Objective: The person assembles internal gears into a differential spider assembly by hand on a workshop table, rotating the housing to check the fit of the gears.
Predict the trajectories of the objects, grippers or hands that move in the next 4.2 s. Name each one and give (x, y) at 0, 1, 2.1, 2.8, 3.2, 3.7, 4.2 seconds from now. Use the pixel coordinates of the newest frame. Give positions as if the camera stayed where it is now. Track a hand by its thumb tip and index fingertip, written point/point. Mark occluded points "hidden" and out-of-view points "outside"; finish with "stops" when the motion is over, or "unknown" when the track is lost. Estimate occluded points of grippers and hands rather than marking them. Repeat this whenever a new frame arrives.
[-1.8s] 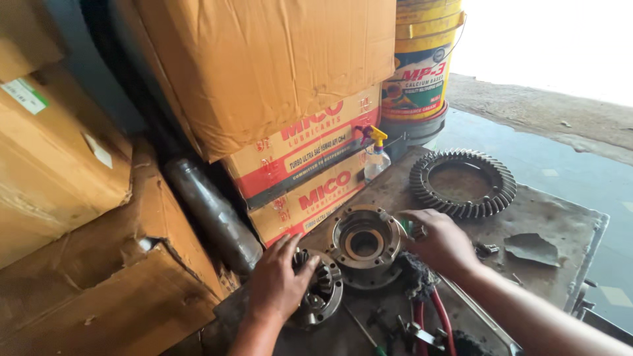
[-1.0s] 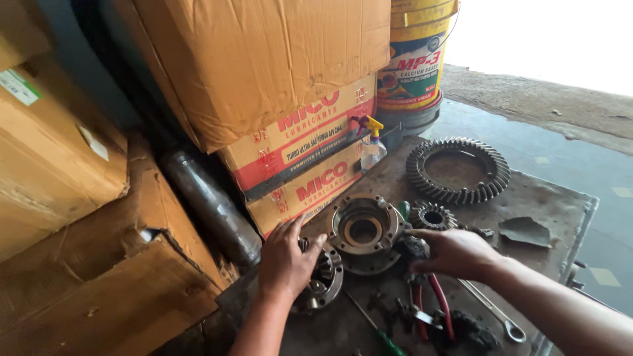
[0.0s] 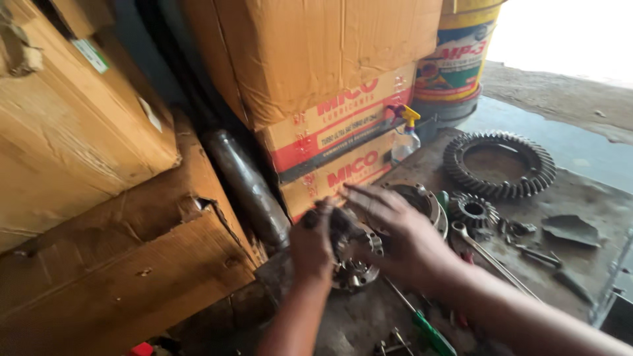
dark greasy rag: (336, 223) (360, 214) (360, 270) (390, 234) (355, 268) (387, 244) (361, 250)
differential housing half with spider gears: (354, 260) (356, 249) (344, 250) (353, 248) (348, 249) (348, 247) (343, 249)
left hand: (328, 198)/(328, 199) (359, 281)/(323, 217) (341, 232)/(327, 222) (343, 229)/(330, 213) (340, 228)/(330, 221) (328, 222)/(322, 218) (337, 235)/(326, 239)
right hand: (349, 251)/(342, 190) (366, 213)/(359, 204) (354, 290)/(353, 254) (384, 227)/(377, 219) (353, 273)/(346, 256) (377, 245)/(380, 235) (358, 261)/(373, 263)

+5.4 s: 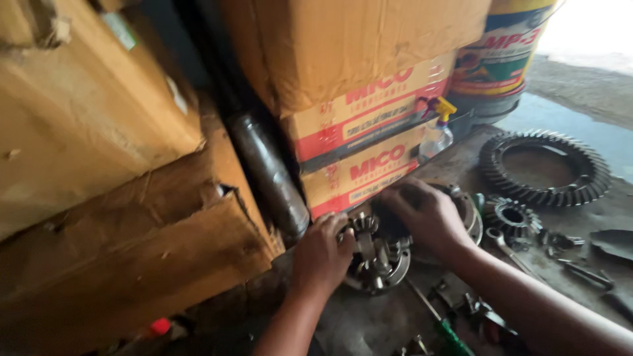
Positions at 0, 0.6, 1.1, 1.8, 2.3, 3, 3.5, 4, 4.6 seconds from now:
dark greasy rag: (398, 206) (363, 213) (355, 255) (367, 228) (334, 242) (361, 255) (334, 222) (333, 232) (379, 168)
differential housing half with spider gears: (374, 255) (371, 258) (364, 249) (371, 255) (374, 248) (368, 242) (369, 260) (373, 257) (377, 248)
left hand: (352, 230)/(346, 220) (343, 242)/(340, 227) (345, 230)/(346, 227) (340, 239)/(338, 228) (313, 204)/(321, 212) (331, 218)/(328, 220) (312, 199)/(322, 210) (315, 206)/(332, 214) (373, 254)/(352, 208)
right hand: (388, 196)/(391, 190) (365, 220)/(360, 212) (352, 260)/(356, 248) (363, 227)/(378, 230) (337, 291)/(325, 265) (376, 310)/(354, 286) (339, 251)/(329, 236) (322, 242)/(330, 237) (370, 172)/(372, 177)

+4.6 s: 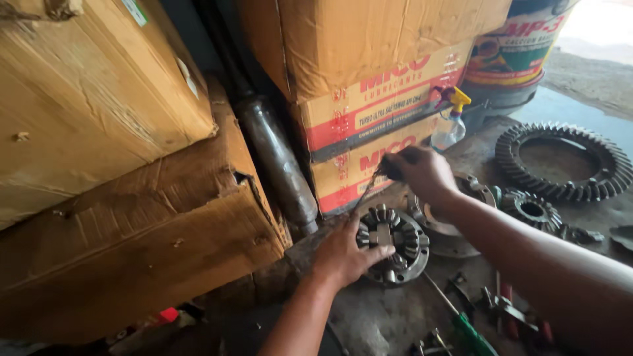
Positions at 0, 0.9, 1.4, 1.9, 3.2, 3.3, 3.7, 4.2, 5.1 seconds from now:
dark greasy rag: (394, 165) (427, 257) (415, 264) (444, 248) (442, 266) (429, 263) (442, 219) (378, 204) (347, 188)
left hand: (389, 253)/(366, 205) (396, 265)/(360, 213) (394, 264)/(355, 215) (398, 266)/(356, 219) (396, 267)/(359, 213) (394, 266)/(355, 218) (395, 270)/(358, 215) (394, 270)/(352, 212) (345, 186)/(348, 179)
right hand: (385, 169)/(387, 174) (424, 263)/(416, 241) (424, 298)/(414, 275) (434, 264)/(441, 254) (437, 253)/(429, 250) (420, 270)/(412, 264) (452, 228)/(444, 220) (381, 202)/(375, 199) (381, 197)/(362, 183)

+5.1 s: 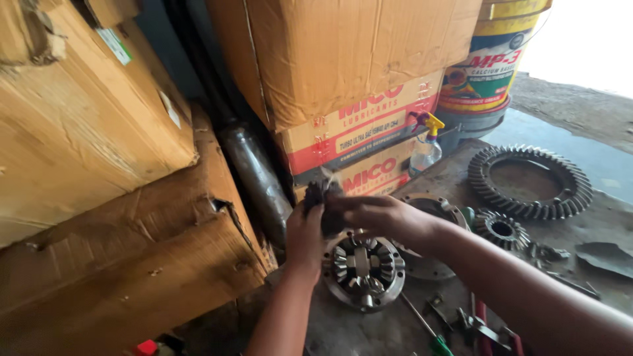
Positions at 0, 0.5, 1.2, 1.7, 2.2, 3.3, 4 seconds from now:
dark greasy rag: (324, 206) (353, 224) (368, 309) (326, 279) (327, 283) (371, 235) (418, 223)
left hand: (322, 204)/(326, 197) (349, 227)/(341, 228) (364, 299)/(353, 305) (331, 282)/(316, 285) (346, 285)/(329, 298) (365, 231)/(369, 227) (373, 292)/(343, 234)
right hand: (356, 214)/(338, 201) (370, 284)/(366, 255) (366, 281)/(360, 251) (365, 280)/(359, 250) (365, 280)/(360, 252) (361, 251)/(353, 215) (408, 231)/(404, 219)

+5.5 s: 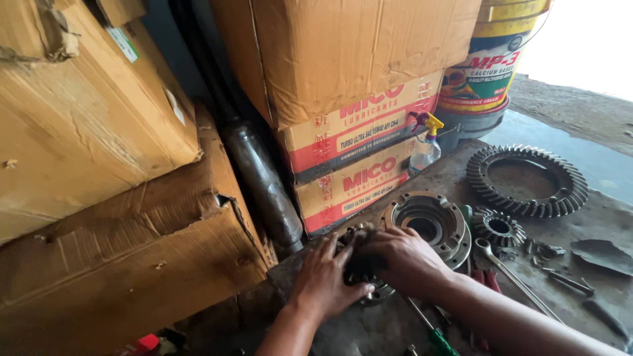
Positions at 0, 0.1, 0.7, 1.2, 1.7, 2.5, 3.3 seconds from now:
dark greasy rag: (364, 259) (362, 258) (388, 253) (386, 254) (385, 248) (385, 252) (362, 256)
differential housing half with spider gears: (364, 267) (365, 268) (380, 270) (380, 270) (380, 270) (380, 270) (368, 270)
left hand: (373, 289)/(349, 235) (375, 284)/(351, 226) (380, 264)/(365, 260) (373, 261)/(360, 261) (379, 260)/(367, 258) (380, 269)/(361, 264) (344, 246)/(339, 235)
right hand: (374, 272)/(356, 255) (374, 273)/(355, 242) (400, 226)/(398, 192) (421, 213)/(429, 183) (420, 218)/(422, 193) (416, 223)/(416, 203) (376, 267)/(360, 247)

